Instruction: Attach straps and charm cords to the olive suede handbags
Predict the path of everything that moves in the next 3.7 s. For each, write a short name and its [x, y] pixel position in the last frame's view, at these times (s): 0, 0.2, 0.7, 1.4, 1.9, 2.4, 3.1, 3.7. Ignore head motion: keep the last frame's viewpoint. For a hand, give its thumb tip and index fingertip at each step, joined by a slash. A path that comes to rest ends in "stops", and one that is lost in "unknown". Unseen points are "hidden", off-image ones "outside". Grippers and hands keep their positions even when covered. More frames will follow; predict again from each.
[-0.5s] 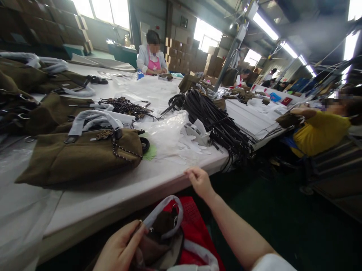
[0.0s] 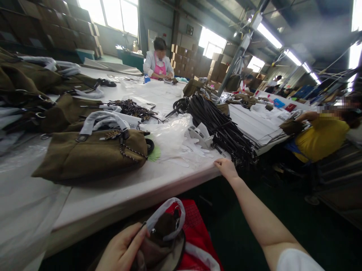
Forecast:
olive suede handbag: [161, 245] [162, 244] [153, 264] outside outside outside outside outside
left hand: [149, 229]/[147, 244] [149, 230]/[147, 244] [148, 230]/[150, 243] [140, 241]/[147, 247] [140, 239]/[149, 241] [132, 233]/[141, 248] [131, 238]/[139, 254] [131, 239]/[140, 251]
right hand: [215, 163]/[214, 163] [219, 162]/[217, 162] [193, 186]/[189, 186] [175, 222]/[174, 230] [157, 240]/[146, 224] [152, 245]/[151, 258] [157, 254]/[154, 269] [153, 260]/outside

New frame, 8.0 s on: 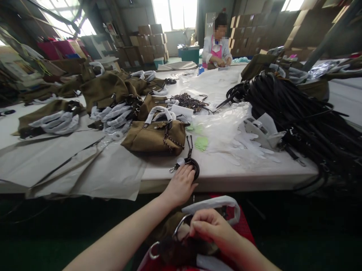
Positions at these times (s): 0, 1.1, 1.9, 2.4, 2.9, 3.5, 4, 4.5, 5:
olive suede handbag: [180, 239] [182, 216] [178, 212] [171, 217] [174, 242] [179, 234] [178, 239] stops
coiled black strap with white tag: [191, 168] [193, 169] [190, 170] [160, 168] [162, 211] [166, 208] [170, 216] [170, 218] [170, 220]
braided charm cord with metal ring: [190, 153] [192, 167] [189, 168] [156, 172] [171, 195] hidden hidden hidden hidden
left hand: [196, 183]/[196, 173] [177, 176]/[178, 171] [181, 161]/[185, 161] [155, 161]/[158, 166] [163, 204]/[156, 215] [171, 214]/[170, 197] [174, 220]/[177, 211] [174, 222]/[180, 211] [177, 226]/[180, 219]
right hand: [193, 222]/[192, 237] [195, 197]/[198, 213] [191, 193]/[194, 207] [190, 202]/[194, 217] [183, 221]/[191, 240] [182, 224]/[190, 242] [183, 227]/[191, 244] [184, 229]/[192, 246] [185, 234]/[192, 249]

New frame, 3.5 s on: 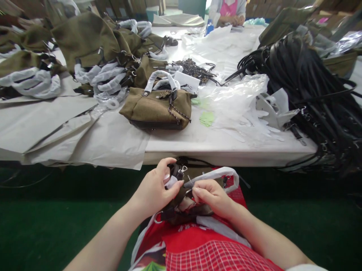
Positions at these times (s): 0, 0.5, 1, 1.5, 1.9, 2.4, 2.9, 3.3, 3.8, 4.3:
olive suede handbag: [189, 197] [187, 201] [187, 201] [186, 201] [186, 202] [186, 192] [184, 191] [189, 195] [188, 193] [186, 191]
coiled black strap with white tag: [174, 176] [179, 182] [179, 185] [179, 186] [181, 192] [181, 180] [184, 184] [184, 181] [184, 179] [184, 178]
left hand: [180, 181]/[178, 167] [183, 186]/[185, 179] [183, 187]/[188, 179] [186, 191]/[188, 185] [190, 185]/[187, 187] [191, 188]/[190, 193] [196, 193]/[196, 200] [195, 190]/[194, 197] [200, 195]/[199, 203] [198, 194]/[197, 202]
right hand: [193, 189]/[199, 203] [193, 192]/[199, 204] [194, 193]/[201, 207] [194, 197]/[200, 208] [193, 196]/[202, 207] [192, 197]/[188, 197] [198, 194]/[192, 194] [214, 208]/[215, 215] [214, 196]/[214, 200] [205, 198]/[208, 205]

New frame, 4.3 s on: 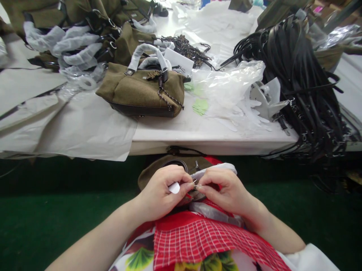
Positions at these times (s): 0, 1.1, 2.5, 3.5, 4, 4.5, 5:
olive suede handbag: [178, 182] [172, 181] [171, 196] stops
braided charm cord with metal ring: hidden hidden [181, 164] [186, 173] [183, 171] [184, 168] [192, 171]
left hand: [192, 184]/[190, 193] [192, 188]/[189, 195] [181, 160]/[180, 161] [187, 167]/[188, 163] [180, 162]/[181, 165] [177, 161]/[181, 160] [192, 153]/[192, 160]
right hand: [199, 188]/[201, 195] [196, 183]/[198, 190] [182, 159]/[181, 157] [189, 160]/[194, 157] [194, 159]/[192, 160] [188, 158]/[186, 163] [200, 158]/[198, 166]

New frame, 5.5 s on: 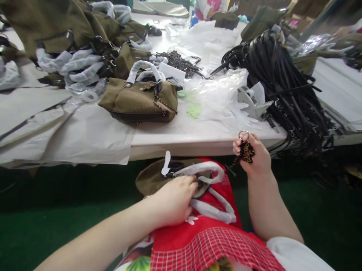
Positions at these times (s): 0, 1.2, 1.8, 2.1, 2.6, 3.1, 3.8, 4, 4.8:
olive suede handbag: [170, 181] [165, 164] [160, 157] [160, 159] [160, 161] [159, 162] [161, 163] [152, 160] [145, 105]
braided charm cord with metal ring: [245, 151] [226, 173] [199, 169] [198, 168] [197, 171] [200, 171] [197, 156] [187, 142] [152, 91]
left hand: [194, 204]/[199, 195] [209, 161]/[204, 162] [203, 139]/[198, 146] [200, 141]/[196, 147] [200, 144]/[195, 150] [195, 154]/[197, 153] [192, 154]/[192, 157] [184, 163]/[187, 163] [135, 93]/[132, 86]
right hand: [247, 136]/[245, 142] [223, 158]/[223, 164] [193, 151]/[193, 156] [193, 150]/[193, 154] [191, 152]/[191, 158] [197, 152]/[199, 155] [196, 162]/[196, 146] [181, 168]/[179, 166] [147, 71]/[151, 67]

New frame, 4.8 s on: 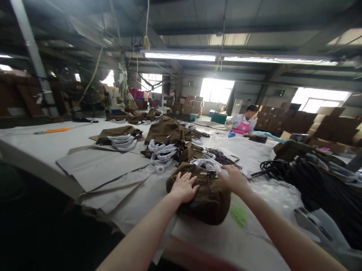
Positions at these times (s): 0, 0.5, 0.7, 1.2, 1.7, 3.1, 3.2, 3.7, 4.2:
olive suede handbag: [201, 194] [197, 193] [197, 190] [195, 187] [200, 186] stops
braided charm cord with metal ring: [209, 184] [199, 185] [203, 183] [201, 181] hidden [207, 180] stops
olive suede handbag: [165, 132] [165, 132] [165, 134] [159, 131] outside outside outside outside outside
left hand: [199, 184]/[196, 176] [180, 161]/[182, 158] [169, 146]/[166, 144] [155, 125]/[151, 124] [162, 160]/[157, 161] outside [197, 270]/outside outside outside
right hand: [215, 174]/[217, 171] [200, 203]/[197, 195] [200, 202]/[197, 194] [198, 198]/[196, 190] [210, 214]/[205, 197] outside outside outside outside

